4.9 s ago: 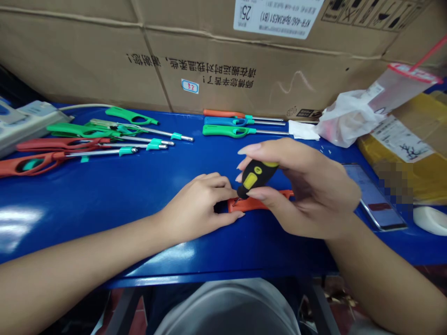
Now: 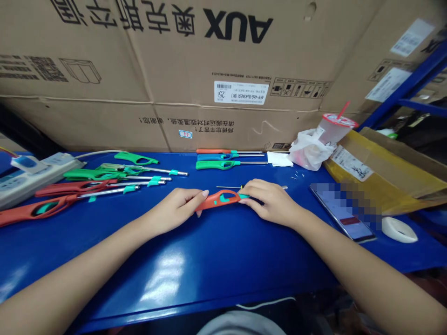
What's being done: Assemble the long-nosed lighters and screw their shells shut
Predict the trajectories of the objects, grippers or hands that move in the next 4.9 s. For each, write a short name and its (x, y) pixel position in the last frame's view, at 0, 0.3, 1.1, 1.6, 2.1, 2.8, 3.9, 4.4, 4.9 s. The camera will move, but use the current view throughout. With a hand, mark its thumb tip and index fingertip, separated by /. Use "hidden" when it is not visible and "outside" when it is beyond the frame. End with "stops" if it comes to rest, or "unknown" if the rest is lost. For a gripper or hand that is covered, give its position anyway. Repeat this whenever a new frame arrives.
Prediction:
black and yellow screwdriver: (237, 187) (237, 187) (248, 186) (251, 182) (251, 183) (256, 179) (267, 183) stops
orange long-nosed lighter: (220, 198) (219, 197) (221, 153) (219, 156) stops
orange long-nosed lighter body: (38, 209) (38, 209) (38, 209) (38, 209) (44, 209) (108, 227) (178, 222) (212, 215) (222, 216)
red long-nosed lighter: (78, 187) (78, 187) (78, 187) (78, 187) (78, 187) (78, 187) (185, 193) (136, 190) (104, 193)
left hand: (212, 192)/(199, 216) (212, 204)/(208, 202) (214, 158)/(212, 151) (194, 169)/(193, 162) (63, 206)/(59, 190) (126, 230)/(129, 221) (190, 201)/(196, 190) (165, 195)/(170, 186) (169, 191)/(179, 187)
right hand: (241, 200)/(238, 200) (243, 193)/(242, 191) (250, 191)/(244, 185) (253, 184)/(247, 184) (254, 183)/(248, 182) (259, 180)/(253, 180) (241, 204)/(237, 201) (255, 208)/(252, 207) (255, 211)/(253, 210)

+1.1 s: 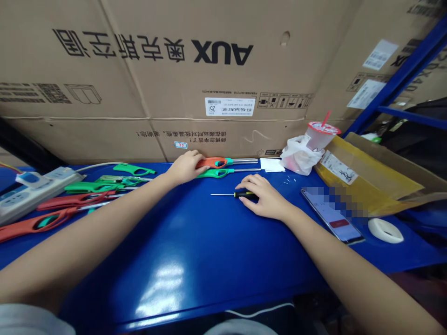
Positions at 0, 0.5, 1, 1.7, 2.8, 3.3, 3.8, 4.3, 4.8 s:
black and yellow screwdriver: (239, 194) (242, 190) (242, 190) (246, 187) (247, 193) stops
orange long-nosed lighter body: (40, 223) (40, 223) (46, 222) (106, 238) (173, 230) (206, 222) (216, 223) (220, 224) (222, 226)
red long-nosed lighter: (78, 200) (78, 200) (78, 200) (78, 200) (181, 202) (133, 201) (103, 205) stops
left hand: (208, 167)/(206, 160) (189, 179)/(188, 172) (65, 218)/(61, 203) (123, 240)/(126, 231) (184, 210)/(191, 198) (160, 205)/(166, 196) (165, 201)/(174, 196) (203, 234)/(208, 215) (211, 232)/(218, 221)
right hand: (242, 197)/(236, 192) (245, 191)/(240, 191) (246, 190)/(240, 189) (251, 187)/(245, 187) (232, 211)/(229, 208) (246, 215)/(243, 214) (246, 217)/(245, 216) (252, 220)/(251, 220) (255, 221)/(247, 219)

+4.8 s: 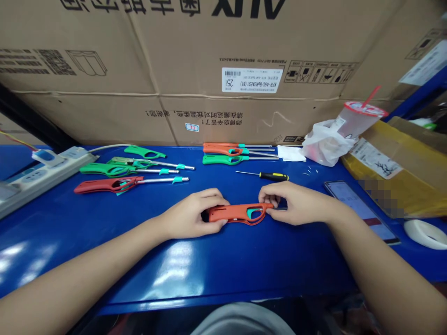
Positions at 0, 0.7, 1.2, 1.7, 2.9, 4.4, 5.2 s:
orange long-nosed lighter body: (236, 215) (239, 217) (237, 217) (237, 218) (237, 225) (232, 232) (239, 230)
orange lighter shell half: (236, 211) (237, 196) (234, 196) (234, 196) (234, 196) (236, 206) (242, 212)
lighter mechanism with metal tube and wires: hidden (252, 211) (250, 211) (246, 213) (247, 213) (254, 196) (247, 187)
small teal trigger: hidden (249, 215) (249, 214) (249, 213) (245, 207) (242, 193) (242, 193)
left hand: (225, 221)/(233, 210) (224, 208)/(226, 202) (224, 223)/(227, 213) (221, 220)/(227, 212) (222, 221)/(226, 221) (225, 213)/(225, 201) (228, 237)/(227, 224)
right hand: (274, 212)/(265, 209) (262, 194)/(266, 194) (259, 214)/(258, 210) (251, 227)/(252, 216) (258, 216)/(260, 214) (259, 240)/(265, 234) (266, 189)/(266, 190)

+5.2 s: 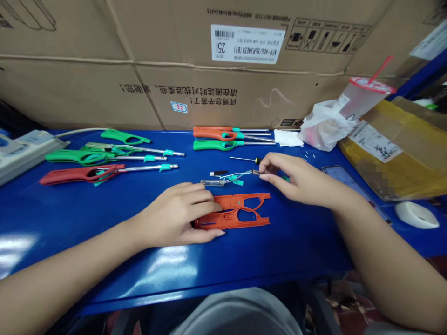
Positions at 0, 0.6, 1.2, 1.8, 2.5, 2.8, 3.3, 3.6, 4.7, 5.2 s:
orange long-nosed lighter body: (233, 220) (232, 223) (232, 220) (234, 209) (235, 220) (234, 221) (235, 222) (237, 217) (232, 218) (232, 217)
orange lighter shell half: (236, 201) (234, 204) (234, 193) (230, 183) stops
lighter mechanism with metal tube and wires: (241, 174) (239, 197) (244, 210) (241, 202) (240, 198) stops
small teal trigger: (237, 181) (237, 181) (237, 181) (237, 181) (237, 181) (230, 174) (249, 165) (249, 175) (242, 212) (248, 209)
left hand: (221, 228)/(219, 213) (220, 201)/(223, 197) (213, 199)/(211, 199) (214, 210)/(213, 210) (211, 208)/(210, 202) (220, 232)/(220, 218) (218, 233)/(221, 220) (223, 228)/(226, 211) (219, 225)/(220, 217) (219, 225)/(220, 216)
right hand: (263, 175)/(263, 176) (259, 197)/(260, 196) (265, 206)/(261, 210) (266, 202)/(267, 205) (254, 190)/(254, 189) (239, 180)/(227, 171) (246, 164)/(245, 161) (245, 183)/(240, 172) (244, 221)/(242, 214) (254, 217)/(254, 212)

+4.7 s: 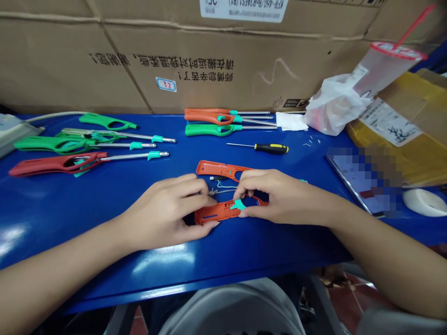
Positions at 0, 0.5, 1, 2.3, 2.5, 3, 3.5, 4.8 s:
left hand: (213, 218)/(214, 209) (213, 218)/(214, 208) (214, 217)/(215, 207) (214, 218)/(215, 209) (214, 218)/(215, 208) (215, 218)/(214, 209) (214, 217)/(213, 209) (208, 194)/(208, 188)
right hand: (241, 213)/(239, 206) (252, 209)/(252, 203) (256, 201)/(260, 211) (250, 207)/(262, 213) (251, 208)/(264, 215) (252, 207)/(263, 214) (252, 210)/(259, 218) (275, 179)/(271, 183)

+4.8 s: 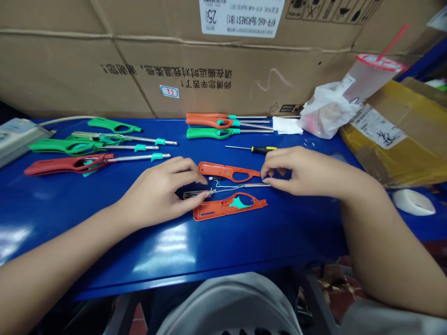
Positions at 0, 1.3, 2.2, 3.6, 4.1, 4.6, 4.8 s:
orange long-nosed lighter body: (227, 207) (227, 207) (220, 204) (219, 203) (217, 205) (220, 200) (220, 199)
lighter mechanism with metal tube and wires: (234, 187) (232, 184) (235, 208) (236, 207) (232, 210) (233, 204) (232, 205)
small teal trigger: (238, 203) (238, 203) (238, 203) (225, 201) stops
left hand: (206, 192)/(206, 187) (204, 190)/(207, 175) (208, 225)/(211, 220) (211, 210)/(216, 202) (210, 213)/(214, 203) (215, 220)/(220, 210) (213, 216)/(221, 210)
right hand: (269, 179)/(265, 183) (253, 184)/(250, 186) (263, 203)/(261, 205) (259, 203)/(264, 206) (250, 199)/(254, 205) (243, 203)/(236, 200) (244, 204)/(239, 206)

